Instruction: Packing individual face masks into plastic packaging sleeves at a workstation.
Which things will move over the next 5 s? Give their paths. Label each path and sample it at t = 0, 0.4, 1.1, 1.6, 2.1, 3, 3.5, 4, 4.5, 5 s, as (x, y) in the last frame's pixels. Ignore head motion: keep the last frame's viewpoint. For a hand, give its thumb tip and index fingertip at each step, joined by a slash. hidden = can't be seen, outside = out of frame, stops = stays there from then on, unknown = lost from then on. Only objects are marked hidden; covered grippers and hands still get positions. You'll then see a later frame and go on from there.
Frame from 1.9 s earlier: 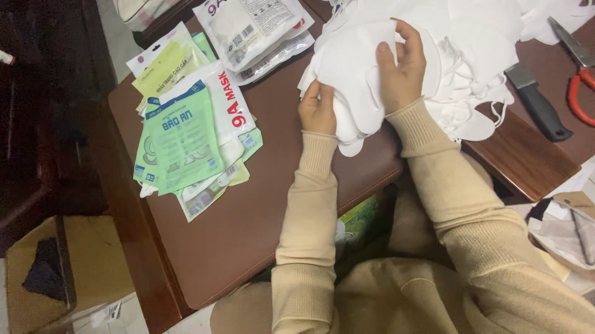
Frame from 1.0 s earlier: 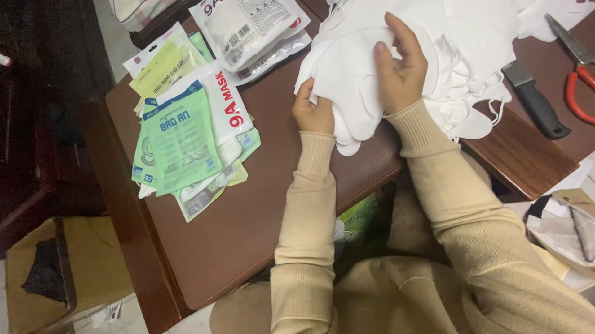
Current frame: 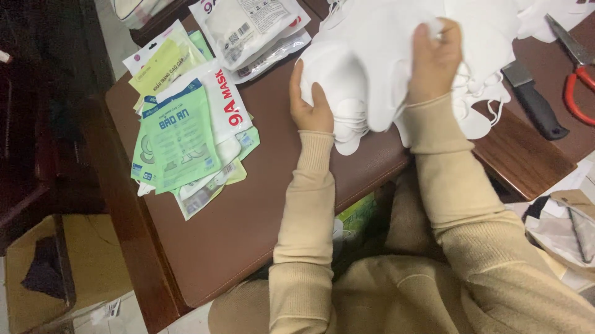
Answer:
white face mask: (389, 51) (342, 78) (341, 80) (338, 80) hidden hidden hidden hidden hidden hidden
white face mask: hidden hidden (419, 63) (448, 29) (335, 78) (335, 78) (341, 79) hidden hidden hidden
white face mask: hidden hidden hidden hidden hidden hidden (435, 32) (344, 69) (337, 73) (341, 73)
bunch of loose white masks: (472, 63) (472, 63) (472, 63) (472, 63) (472, 63) (472, 63) (472, 63) (472, 63) (472, 63) (454, 82)
left hand: (313, 86)/(302, 65) (322, 80)/(321, 72) (321, 84)/(322, 72) (319, 84)/(322, 72) (319, 91)/(318, 68) (322, 83)/(301, 68) (324, 85)/(329, 78) (323, 78)/(318, 69) (318, 81)/(314, 75) (320, 80)/(316, 74)
right hand: (417, 26)/(427, 26) (353, 61)/(365, 50) (437, 29)/(430, 32) (481, 4)/outside (361, 73)/(362, 60) (425, 32)/(430, 13) (475, 1)/outside (367, 63)/(376, 41) (417, 38)/(417, 31) (437, 95)/(494, 41)

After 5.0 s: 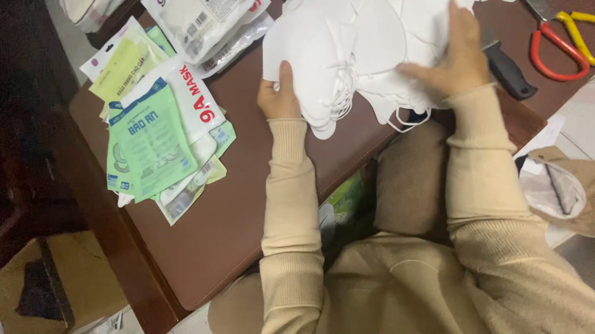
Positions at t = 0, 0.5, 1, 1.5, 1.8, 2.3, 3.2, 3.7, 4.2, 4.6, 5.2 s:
stack of white face masks: (311, 72) (311, 74) (314, 74) (309, 72) (307, 71) (305, 72) (299, 74) (308, 75) stops
white face mask: (305, 56) (303, 58) (307, 57) (303, 54) (300, 54) (296, 57) (283, 60) (301, 64) (302, 63) (302, 63) (298, 65)
bunch of loose white masks: (414, 51) (399, 50) (362, 7) (367, 7) (377, 4) (350, 13) (365, 32) (358, 7) (338, 2) stops
white face mask: hidden hidden hidden hidden hidden hidden hidden hidden hidden outside (381, 2)
left hand: (285, 65)/(280, 59) (285, 66)/(281, 59) (289, 64)/(282, 63) (281, 67)/(277, 61) (280, 66)/(276, 61) (278, 67)/(274, 62) (265, 70)/(266, 67) (284, 67)/(283, 64) stops
right hand: (403, 68)/(453, 5) (414, 42)/(404, 12) (351, 22)/(351, 9) (373, 32)/outside (402, 7)/outside (346, 6)/outside (355, 54)/(378, 18) (385, 24)/outside outside outside (382, 9)/outside

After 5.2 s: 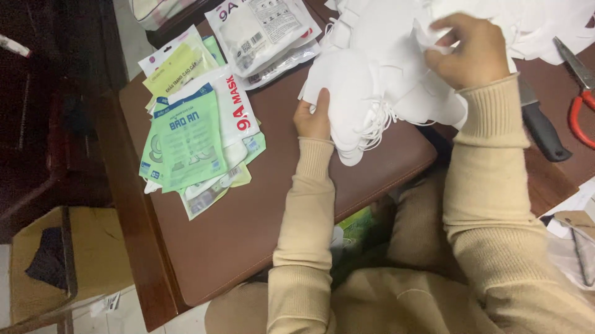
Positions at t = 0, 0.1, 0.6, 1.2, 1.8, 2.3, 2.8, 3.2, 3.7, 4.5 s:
white face mask: (430, 46) (428, 49) (448, 47) (408, 39) (338, 85) (337, 92) (337, 91) hidden hidden hidden
white face mask: hidden hidden hidden hidden hidden (383, 47) (401, 35) (340, 79) (340, 79) hidden
white face mask: hidden hidden hidden hidden hidden hidden hidden hidden (435, 78) (345, 80)
left hand: (325, 91)/(322, 86) (324, 91)/(323, 87) (325, 92)/(323, 87) (324, 92)/(321, 87) (309, 89)/(316, 84) (317, 90)/(318, 86) (312, 87)/(311, 91) (322, 91)/(319, 85) (323, 90)/(319, 84) (304, 93)/(320, 75)
right hand: (430, 53)/(431, 30) (433, 46)/(434, 35) (491, 18)/(516, 4) outside/(454, 5) (363, 81)/(366, 80) (401, 45)/(411, 29) (419, 22)/(437, 15) (406, 57)/(410, 46) (448, 63)/(472, 39) (351, 66)/(357, 60)

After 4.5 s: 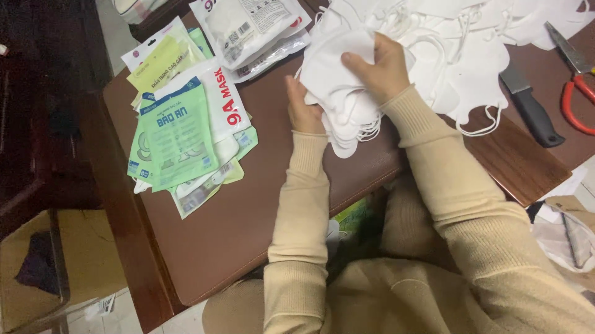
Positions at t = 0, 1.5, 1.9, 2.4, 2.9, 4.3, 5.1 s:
white face mask: hidden (353, 85) (343, 83) (345, 81) (335, 77) hidden hidden
white face mask: hidden hidden hidden (422, 66) (445, 37) (332, 76) (337, 76)
white face mask: hidden hidden hidden hidden hidden (418, 67) (433, 51)
left hand: (296, 84)/(312, 65) (302, 78)/(312, 72) (319, 80)/(309, 73) (319, 79)/(318, 79) (304, 81)/(298, 72) (315, 86)/(313, 71) (319, 86)/(322, 74)
right hand: (344, 55)/(350, 48) (377, 59)/(381, 58) (396, 49)/(399, 44) (428, 69)/(456, 38) (491, 13)/(501, 16) (428, 62)/(456, 34) (471, 40)/(474, 38)

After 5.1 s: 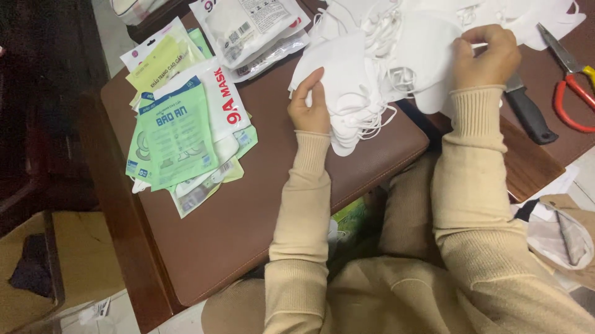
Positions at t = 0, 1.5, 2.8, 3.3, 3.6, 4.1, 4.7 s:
white face mask: (428, 51) (336, 74) hidden hidden hidden hidden hidden
white face mask: hidden (425, 57) (342, 78) hidden hidden hidden hidden
white face mask: hidden hidden (431, 54) (347, 88) (347, 78) (351, 75) hidden
white face mask: hidden hidden hidden (442, 54) (428, 57) (456, 47) (358, 85)
left hand: (316, 85)/(320, 73) (318, 84)/(322, 72) (323, 86)/(327, 73) (324, 79)/(325, 70) (328, 83)/(306, 61) (329, 83)/(321, 66) (338, 87)/(311, 57)
right hand: (464, 40)/(467, 37) (465, 42)/(460, 38) (475, 25)/(471, 26) (363, 71)/(369, 68) (436, 39)/(445, 30) (487, 20)/(489, 26) (396, 43)/(395, 41)

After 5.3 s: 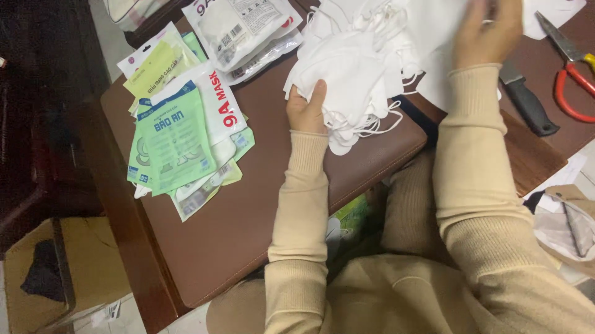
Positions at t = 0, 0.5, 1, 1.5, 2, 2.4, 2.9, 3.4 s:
white face mask: (437, 23) (336, 73) (344, 70) (342, 70) hidden hidden hidden hidden
white face mask: hidden (457, 76) (456, 75) (470, 56) (340, 61) (326, 58) (334, 59) (345, 65)
left hand: (321, 82)/(315, 74) (304, 75)/(303, 73) (325, 80)/(314, 68) (327, 80)/(305, 64) (313, 76)/(294, 59) (306, 82)/(268, 61) (309, 83)/(299, 66) (322, 83)/(314, 69)
right hand: (486, 2)/(479, 2) (373, 49)/(376, 47) (454, 79)/(494, 53) (480, 49)/(509, 15) (355, 61)/(383, 18) (403, 16)/(408, 5) (442, 42)/(458, 29) (451, 64)/(475, 19)

